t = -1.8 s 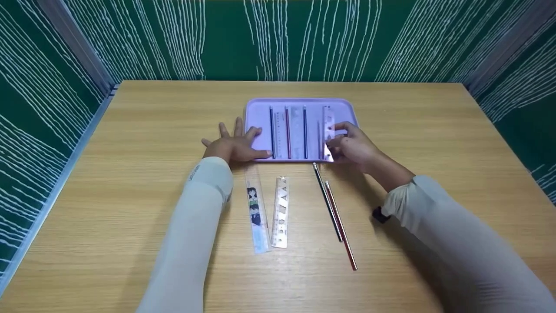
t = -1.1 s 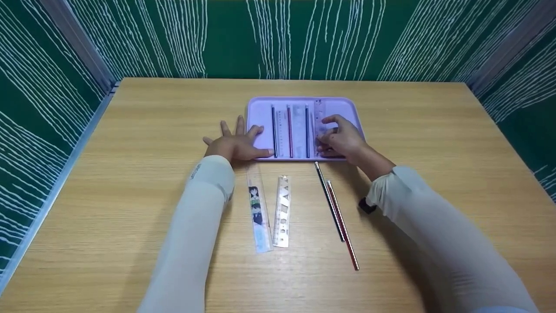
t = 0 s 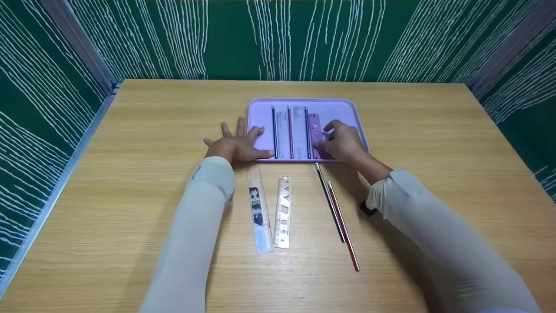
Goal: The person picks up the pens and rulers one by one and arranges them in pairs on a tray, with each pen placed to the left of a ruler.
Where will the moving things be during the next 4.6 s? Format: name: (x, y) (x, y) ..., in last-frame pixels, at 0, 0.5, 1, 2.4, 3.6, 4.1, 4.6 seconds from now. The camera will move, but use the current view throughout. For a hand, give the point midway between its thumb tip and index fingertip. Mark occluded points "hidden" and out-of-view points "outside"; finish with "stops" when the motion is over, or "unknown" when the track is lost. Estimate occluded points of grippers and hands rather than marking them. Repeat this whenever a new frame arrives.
right hand: (331, 135) (336, 132) (343, 140) (341, 195) (347, 200) (347, 199) (344, 197)

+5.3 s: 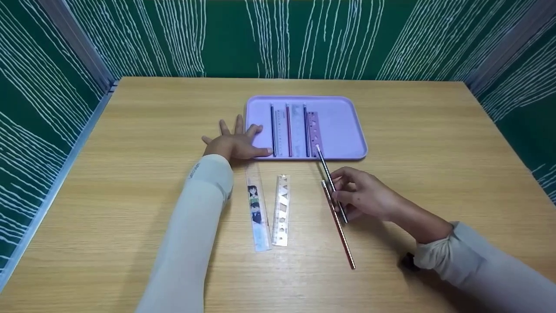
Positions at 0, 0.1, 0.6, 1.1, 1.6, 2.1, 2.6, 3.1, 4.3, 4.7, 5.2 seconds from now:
dark green pencil: (332, 184) (332, 182) (333, 166) (331, 147) (330, 133) (328, 128) (330, 123) (327, 128) stops
right hand: (341, 186) (341, 185) (342, 168) (342, 150) (340, 135) (339, 129) (338, 127) (336, 134) (339, 135) (336, 132) (323, 150)

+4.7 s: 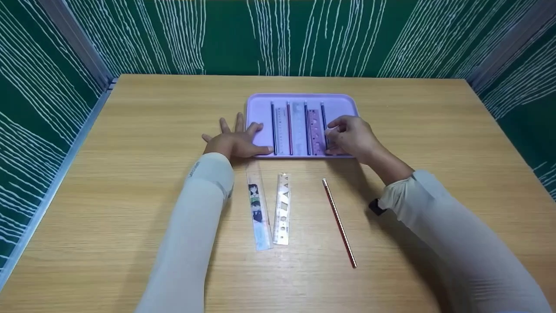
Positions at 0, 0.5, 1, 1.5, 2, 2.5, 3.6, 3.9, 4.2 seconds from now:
clear stencil ruler: (282, 209) (282, 209) (282, 209) (282, 209) (283, 209) (263, 225) (257, 212) (256, 204) (258, 202)
right hand: (338, 130) (324, 148) (304, 172) (298, 181) (299, 187) (300, 191) (297, 199) (300, 196) (301, 193)

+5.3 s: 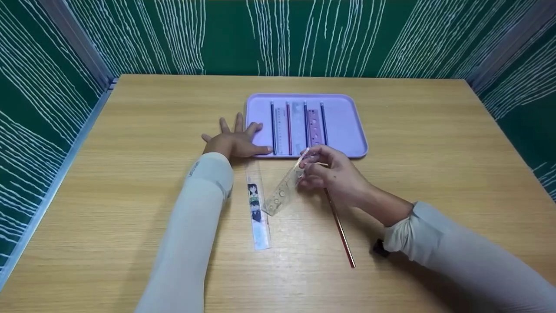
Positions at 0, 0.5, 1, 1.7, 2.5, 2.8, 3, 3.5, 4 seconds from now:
clear stencil ruler: (288, 183) (316, 185) (327, 178) (340, 153) (344, 118) (340, 123) (336, 124) (331, 130) (332, 131)
right hand: (315, 161) (326, 152) (336, 166) (348, 143) (358, 119) (354, 123) (350, 125) (348, 134) (350, 133)

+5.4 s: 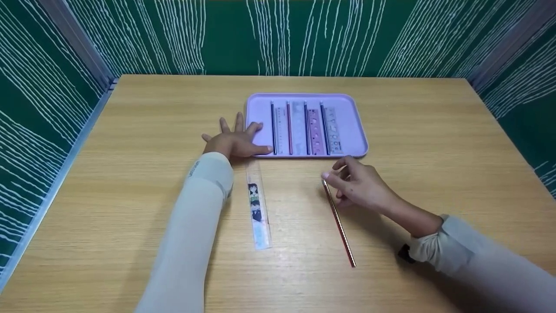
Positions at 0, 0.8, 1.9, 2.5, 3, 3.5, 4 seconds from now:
red striped pencil: (339, 223) (338, 225) (343, 209) (347, 196) (347, 191) (346, 170) (345, 149)
right hand: (339, 172) (342, 202) (348, 193) (349, 179) (351, 185) (352, 165) (353, 144)

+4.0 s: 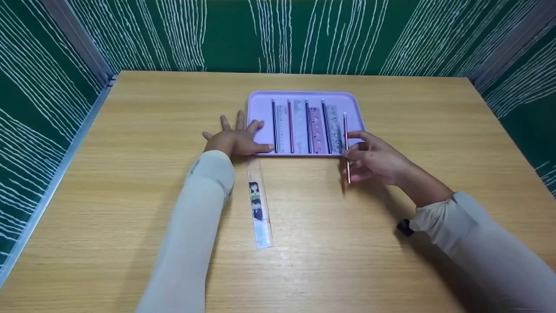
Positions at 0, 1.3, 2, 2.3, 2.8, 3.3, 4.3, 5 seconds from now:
red striped pencil: (347, 148) (348, 121) (346, 122) (345, 124) stops
right hand: (355, 142) (358, 116) (356, 119) (355, 122) (352, 128) (353, 130) (328, 139) (290, 178)

